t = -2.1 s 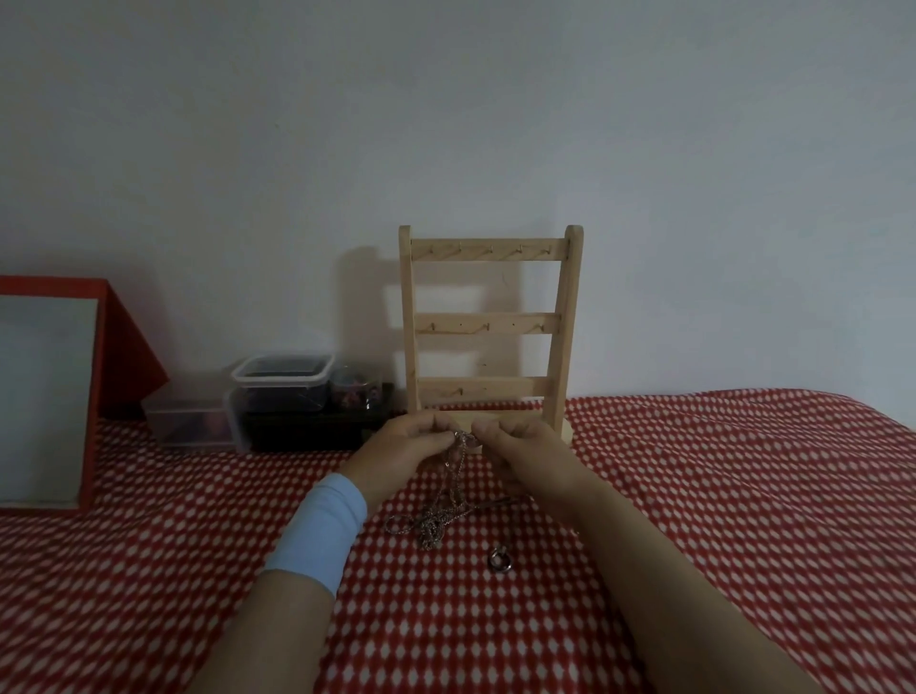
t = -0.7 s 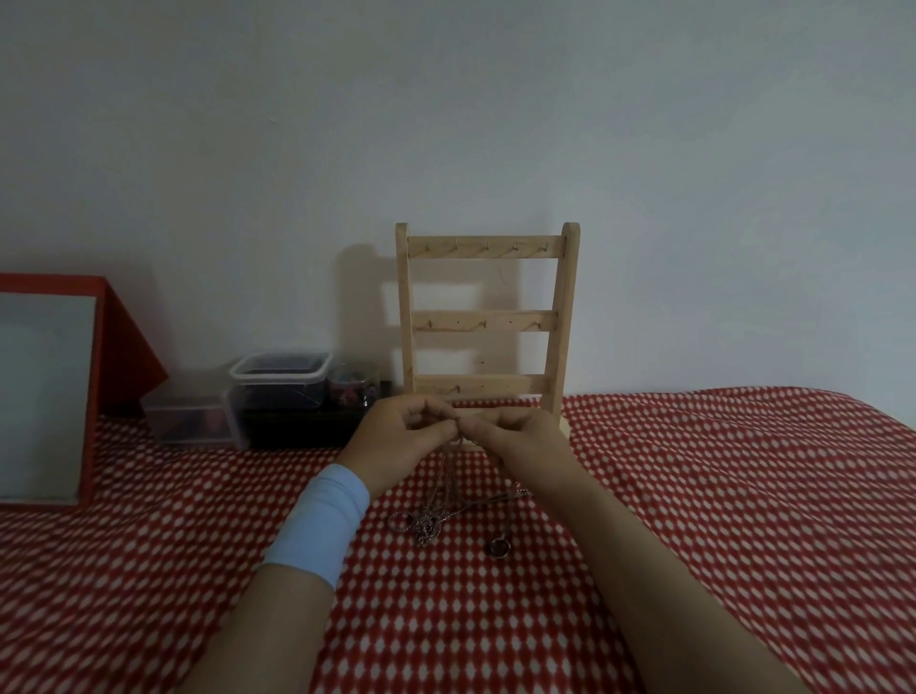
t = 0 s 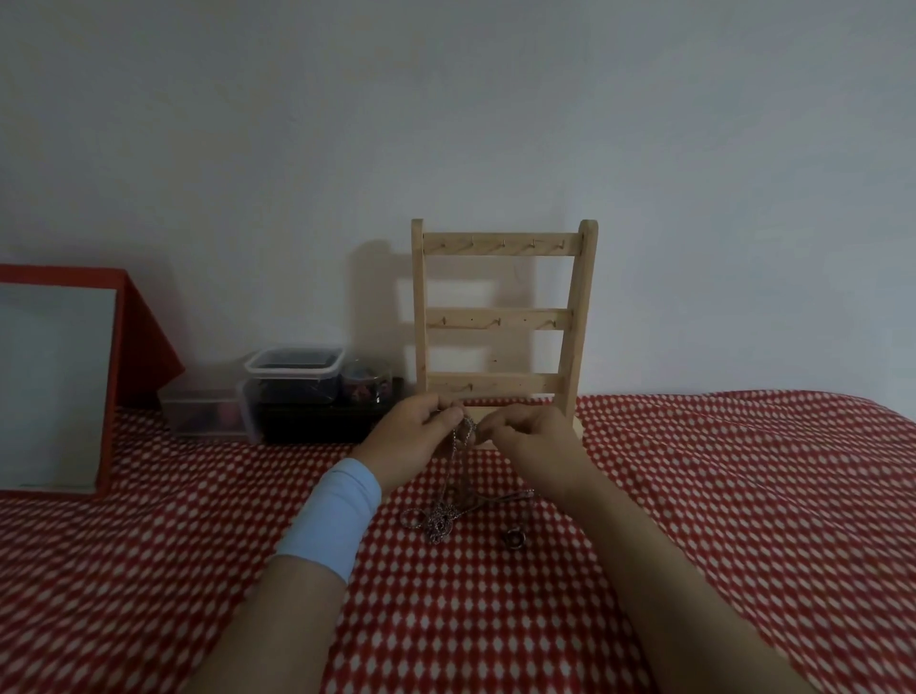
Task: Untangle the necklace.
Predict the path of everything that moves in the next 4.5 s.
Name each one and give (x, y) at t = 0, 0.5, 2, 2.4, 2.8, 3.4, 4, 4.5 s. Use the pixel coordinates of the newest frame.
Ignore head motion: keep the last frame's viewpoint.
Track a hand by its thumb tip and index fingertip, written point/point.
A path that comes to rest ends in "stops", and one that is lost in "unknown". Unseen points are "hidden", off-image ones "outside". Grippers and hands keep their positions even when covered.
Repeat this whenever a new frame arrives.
left hand: (460, 408)/(472, 422) (456, 413)/(464, 429) (462, 413)/(470, 440) (467, 418)/(476, 430) (474, 429)/(479, 449) (465, 416)/(469, 433) (478, 425)/(474, 436) (460, 434)/(468, 434)
right hand: (492, 428)/(470, 441) (476, 423)/(476, 452) (474, 431)/(471, 431) (474, 427)/(472, 436) (478, 432)/(470, 428) (473, 435)/(466, 446) (479, 429)/(475, 453) (477, 417)/(470, 455)

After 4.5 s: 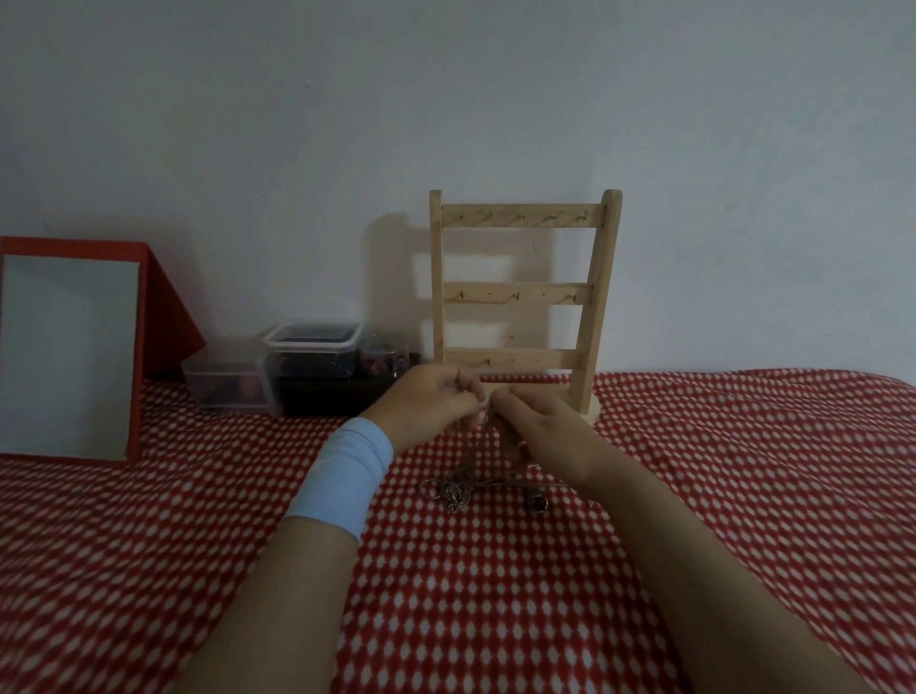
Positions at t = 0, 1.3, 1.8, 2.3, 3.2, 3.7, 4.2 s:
tangled silver chain necklace: (474, 467) (509, 458) (507, 462) (505, 458) (492, 470) (507, 467) (501, 467)
left hand: (479, 406)/(487, 407) (472, 364)/(464, 368) (471, 365)/(466, 357) (473, 363)/(451, 373) (456, 464)/(458, 444) (480, 398)/(486, 397) (433, 341)/(437, 359)
right hand: (496, 390)/(489, 427) (514, 389)/(535, 390) (492, 422)/(487, 427) (502, 398)/(506, 429) (514, 373)/(515, 412) (509, 370)/(487, 395) (500, 388)/(495, 426)

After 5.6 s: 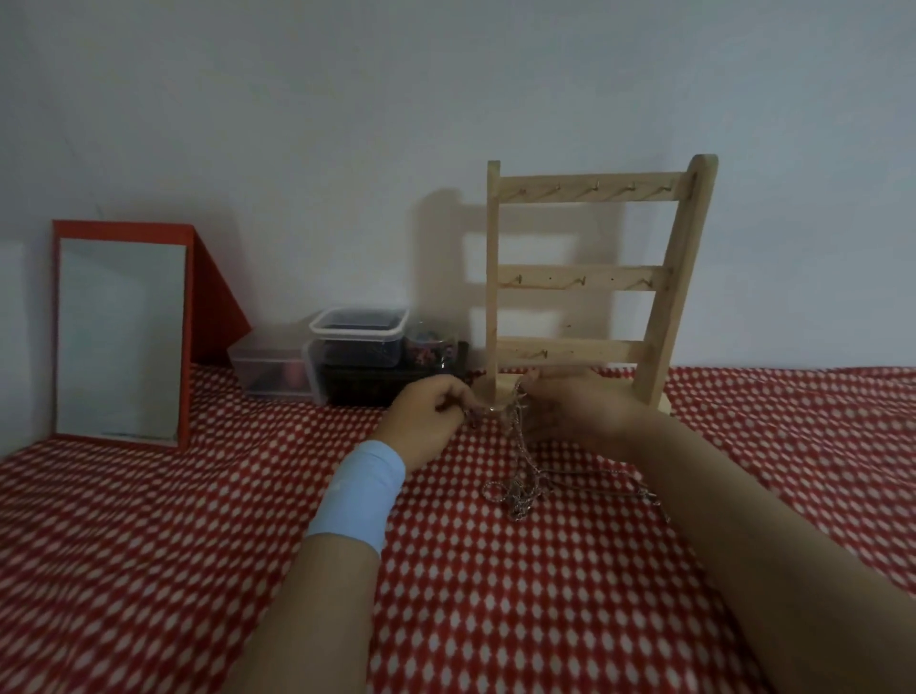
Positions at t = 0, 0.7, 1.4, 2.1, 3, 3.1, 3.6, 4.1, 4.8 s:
tangled silver chain necklace: (524, 461) (551, 456) (545, 463) (539, 468) (540, 456) (533, 453) (515, 460) stops
left hand: (456, 410)/(477, 410) (462, 389)/(466, 405) (435, 322)/(426, 322) (470, 401)/(462, 402) (495, 392)/(490, 424) (489, 389)/(498, 411) (486, 381)/(495, 395) (481, 391)/(483, 411) (481, 368)/(492, 388)
right hand: (520, 383)/(507, 404) (517, 363)/(509, 387) (513, 424)/(499, 402) (509, 414)/(483, 421) (507, 361)/(493, 392) (500, 368)/(485, 392) (505, 405)/(474, 393) (498, 365)/(519, 409) (492, 393)/(489, 415)

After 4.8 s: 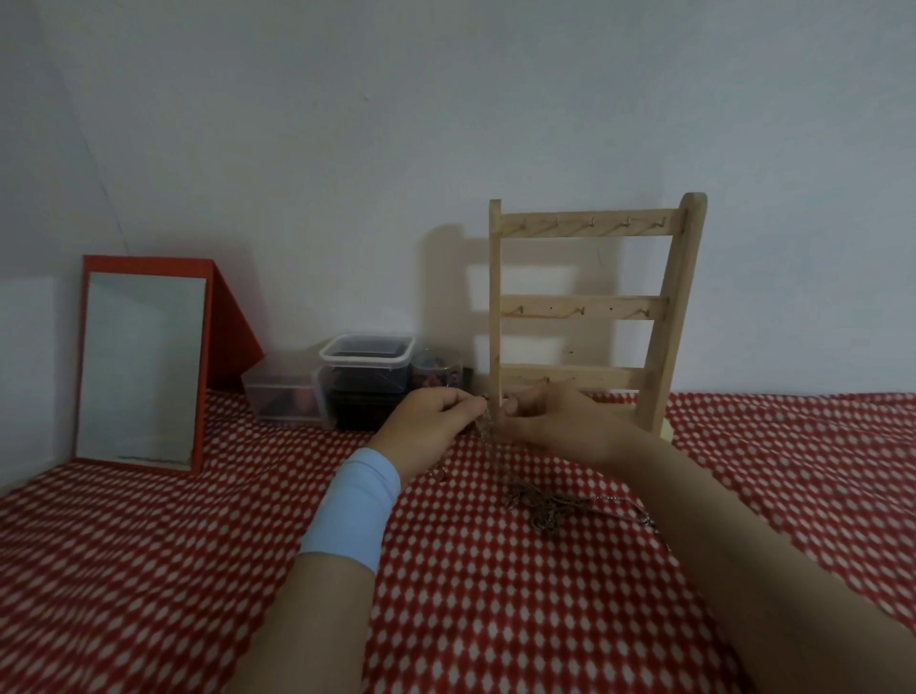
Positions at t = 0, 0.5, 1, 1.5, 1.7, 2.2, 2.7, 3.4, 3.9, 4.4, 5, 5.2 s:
tangled silver chain necklace: (515, 486) (512, 486) (519, 491) (519, 486) (529, 485) (534, 494) (532, 498) (545, 495) stops
left hand: (483, 396)/(494, 415) (501, 405)/(506, 423) (469, 404)/(469, 415) (445, 410)/(457, 417) (445, 412)/(462, 424) (404, 406)/(430, 417) (378, 473)/(374, 464) (477, 425)/(484, 442) (475, 436)/(478, 422) (458, 411)/(471, 415) (457, 399)/(471, 396) (454, 399)/(468, 391)
right hand: (494, 420)/(491, 441) (500, 410)/(497, 424) (491, 406)/(499, 442) (499, 404)/(529, 424) (513, 396)/(547, 387) (500, 427)/(499, 422) (483, 441)/(482, 457) (485, 436)/(471, 429) (486, 434)/(481, 430) (505, 419)/(491, 410) (482, 423)/(475, 433) (487, 439)/(477, 436)

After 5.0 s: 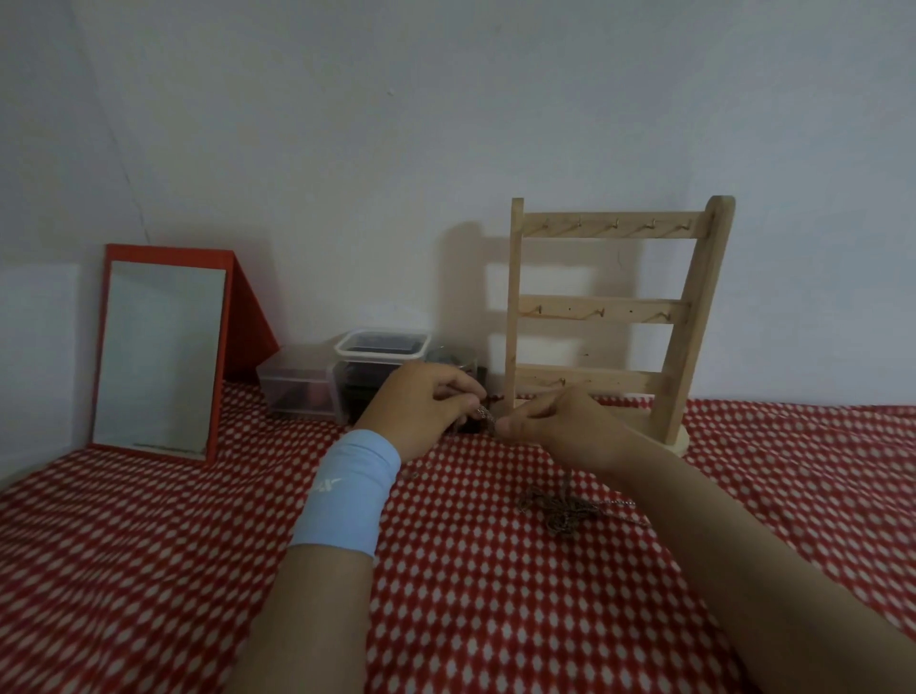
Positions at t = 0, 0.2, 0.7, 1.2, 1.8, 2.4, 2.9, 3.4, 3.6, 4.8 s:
left hand: (474, 397)/(488, 394) (471, 397)/(485, 390) (480, 399)/(498, 397) (484, 412)/(491, 437) (497, 395)/(508, 398) (477, 374)/(492, 384) (473, 374)/(473, 381) (465, 402)/(460, 388) (507, 402)/(514, 407) (494, 405)/(504, 422)
right hand: (498, 422)/(491, 432) (503, 439)/(493, 435) (505, 405)/(503, 435) (515, 404)/(509, 425) (504, 401)/(495, 412) (504, 428)/(501, 438) (525, 387)/(516, 410) (513, 392)/(503, 417) stops

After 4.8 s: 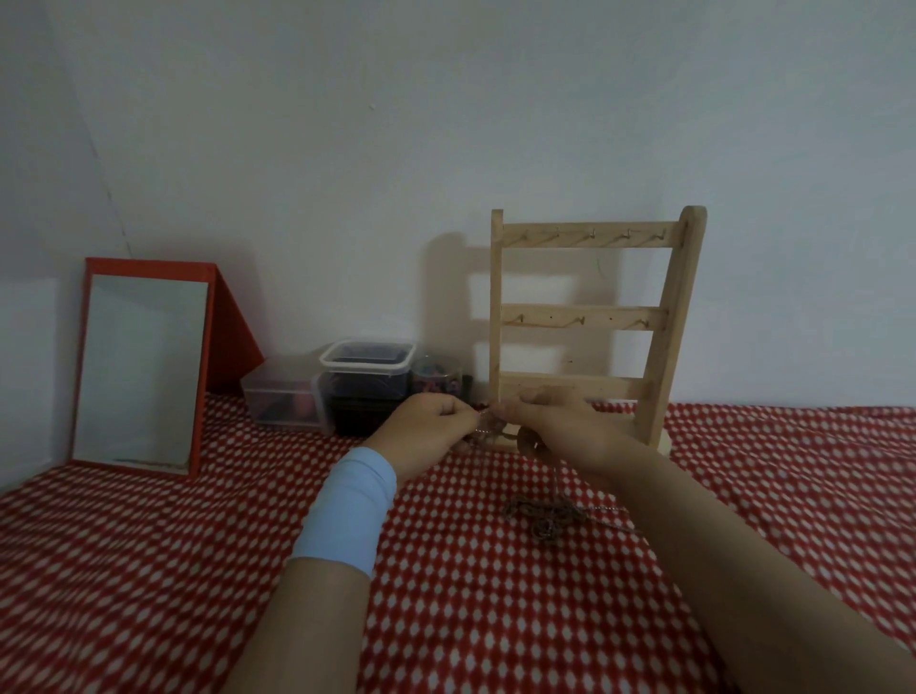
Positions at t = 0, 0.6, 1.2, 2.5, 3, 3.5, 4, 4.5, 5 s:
tangled silver chain necklace: (544, 501) (530, 500) (523, 501) (528, 499) (520, 494) (520, 488) (513, 481) (498, 486) (520, 493)
left hand: (477, 413)/(487, 431) (459, 434)/(453, 450) (477, 404)/(480, 415) (463, 371)/(455, 387) (471, 371)/(487, 362) (461, 376)/(470, 362) (445, 395)/(454, 386) (450, 394)/(452, 379) (448, 368)/(446, 369)
right hand: (497, 402)/(487, 427) (498, 392)/(485, 426) (494, 420)/(466, 398) (489, 413)/(482, 424) (491, 418)/(474, 401) (492, 401)/(490, 408) (482, 383)/(476, 400) (495, 402)/(480, 415) (494, 402)/(499, 421)

